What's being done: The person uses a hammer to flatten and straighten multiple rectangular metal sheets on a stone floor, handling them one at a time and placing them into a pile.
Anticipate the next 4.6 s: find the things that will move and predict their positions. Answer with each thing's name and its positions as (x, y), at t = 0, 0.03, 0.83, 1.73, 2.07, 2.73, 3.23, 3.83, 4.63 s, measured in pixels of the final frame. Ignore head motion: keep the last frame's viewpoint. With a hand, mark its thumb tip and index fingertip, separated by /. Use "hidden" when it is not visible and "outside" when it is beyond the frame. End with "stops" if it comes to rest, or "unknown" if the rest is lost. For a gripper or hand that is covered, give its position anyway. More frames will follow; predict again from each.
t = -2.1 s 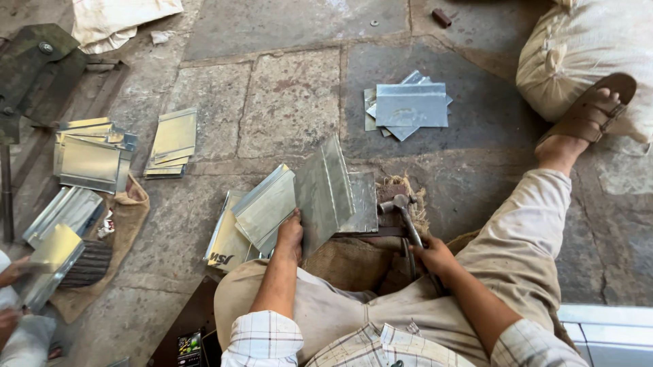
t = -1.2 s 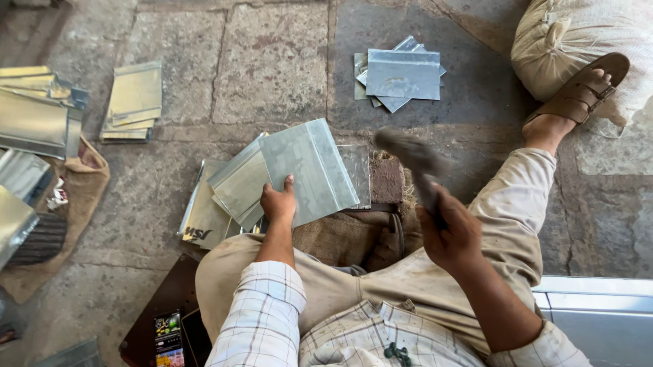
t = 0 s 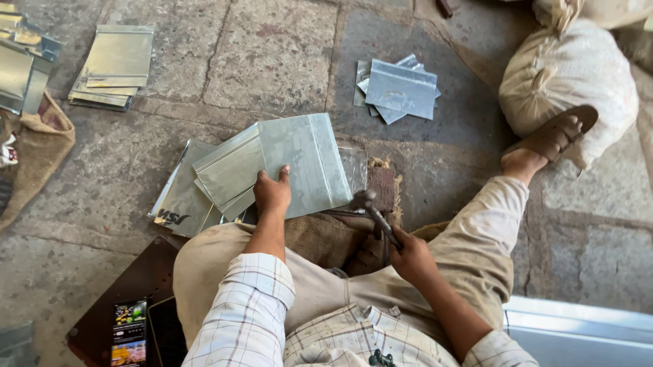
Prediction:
hammer: (381, 221) (381, 218) (400, 174) (388, 172) (450, 109) (403, 145) (400, 225) (400, 231) (410, 229)
ridged metal sheet: (304, 165) (304, 164) (327, 180) (325, 182) (328, 190) (322, 192) (315, 192) (411, 52) (411, 52)
ridged metal sheet: (230, 166) (230, 166) (230, 166) (230, 166) (230, 166) (230, 166) (230, 166) (230, 166) (245, 164)
left hand: (288, 164)/(269, 175) (287, 164)/(269, 175) (307, 175)/(281, 174) (308, 177)/(282, 177) (310, 184)/(284, 183) (310, 187)/(281, 185) (296, 176)/(297, 184) (345, 146)/(323, 133) (208, 152)/(208, 174)
right hand: (392, 244)/(394, 223) (392, 245)/(394, 223) (406, 205)/(409, 192) (388, 189)/(387, 183) (436, 156)/(441, 149) (396, 171)/(400, 161) (391, 230)/(392, 227) (399, 212)/(394, 212) (400, 220)/(393, 217)

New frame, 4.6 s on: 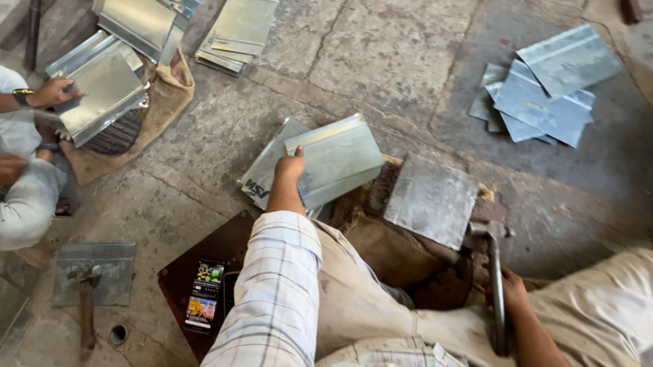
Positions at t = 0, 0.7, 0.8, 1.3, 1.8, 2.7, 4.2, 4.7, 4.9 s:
hammer: (496, 275) (503, 282) (502, 283) (497, 276) (499, 287) hidden (629, 175) (477, 216) (642, 154)
ridged metal sheet: (335, 156) (334, 158) (333, 157) (344, 128) (401, 195) (444, 228) (395, 203) (388, 200) (388, 202)
left hand: (303, 136)/(297, 156) (295, 136)/(283, 147) (294, 133)/(288, 138) (312, 97)/(312, 96) (379, 151)/(383, 149) (420, 219)/(410, 216) (379, 181)/(368, 159) stops
right hand: (487, 262)/(478, 254) (479, 260)/(475, 269) (477, 256)/(473, 266) (497, 255)/(495, 257) (495, 248)/(520, 228) (502, 249)/(486, 242) (595, 229)/(595, 230) (489, 239)/(493, 233) (608, 214)/(600, 226)

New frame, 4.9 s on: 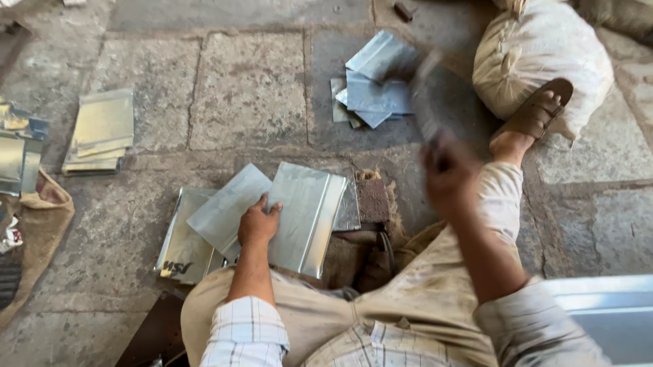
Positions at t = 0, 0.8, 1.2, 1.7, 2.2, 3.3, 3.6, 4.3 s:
hammer: (422, 102) (503, 126) (366, 194) (532, 186) (521, 125) (370, 194) (509, 134) (539, 130)
ridged metal sheet: (304, 218) (304, 214) (300, 213) (304, 213) (301, 210) (300, 204) (300, 203) (298, 200)
right hand: (428, 149)/(431, 160) (495, 139)/(491, 134) (380, 211)/(381, 208) (465, 178)/(465, 169) (521, 139)/(515, 148) (381, 221)/(386, 209) (476, 148)/(482, 157) (543, 138)/(525, 136)

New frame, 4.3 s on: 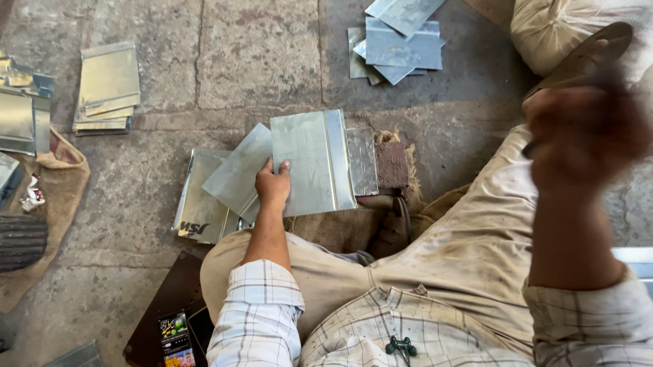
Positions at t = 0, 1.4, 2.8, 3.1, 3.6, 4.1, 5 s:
hammer: (602, 87) (556, 106) (469, 92) (477, 189) (480, 165) (440, 133) (442, 172)
ridged metal sheet: (312, 163) (303, 154) (302, 150) stops
left hand: (288, 159)/(277, 150) (284, 157)/(271, 153) (286, 156)/(261, 156) stops
right hand: (605, 96)/(583, 94) (514, 137)/(530, 125) (481, 161)/(473, 157) (438, 209)/(439, 192) (446, 206)/(444, 196) (447, 187)/(447, 175) (435, 210)/(432, 201)

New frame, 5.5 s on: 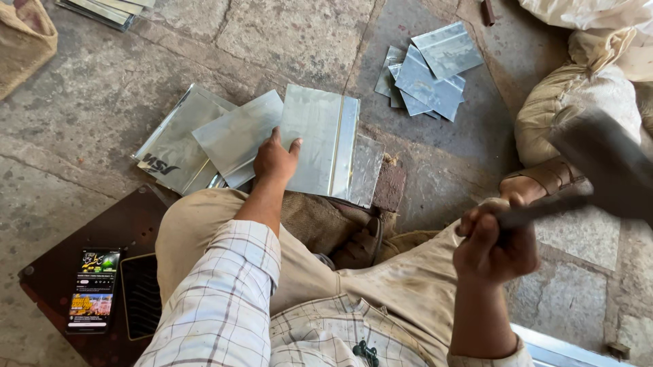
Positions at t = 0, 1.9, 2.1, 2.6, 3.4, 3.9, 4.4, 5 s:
hammer: (576, 189) (489, 139) (574, 249) (518, 128) (583, 215) (436, 147) (372, 184) (398, 177)
right hand: (477, 226)/(488, 210) (488, 203)/(485, 192) (508, 236)/(518, 222) (497, 191)/(502, 186) (613, 235)/(611, 223) (425, 176)/(428, 186) (375, 203)/(381, 192) (394, 192)/(395, 188)

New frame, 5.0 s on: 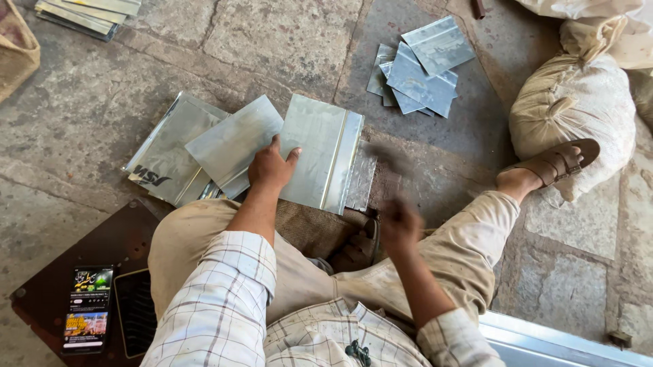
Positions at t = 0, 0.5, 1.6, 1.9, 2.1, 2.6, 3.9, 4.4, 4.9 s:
hammer: (393, 178) (522, 183) (463, 150) (492, 228) (389, 183) (391, 193) (398, 186) (515, 180) (418, 152)
ridged metal sheet: (319, 153) (321, 155) (325, 167) (326, 167) (323, 168) (320, 170) (315, 171) (310, 175) (308, 176)
right hand: (390, 194)/(390, 190) (461, 203)/(460, 193) (456, 196)/(452, 190) (441, 232)/(442, 220) (390, 207)/(395, 199) (392, 211)/(395, 207) (399, 210)/(402, 205) (461, 206)/(459, 206) (419, 191)/(426, 175)

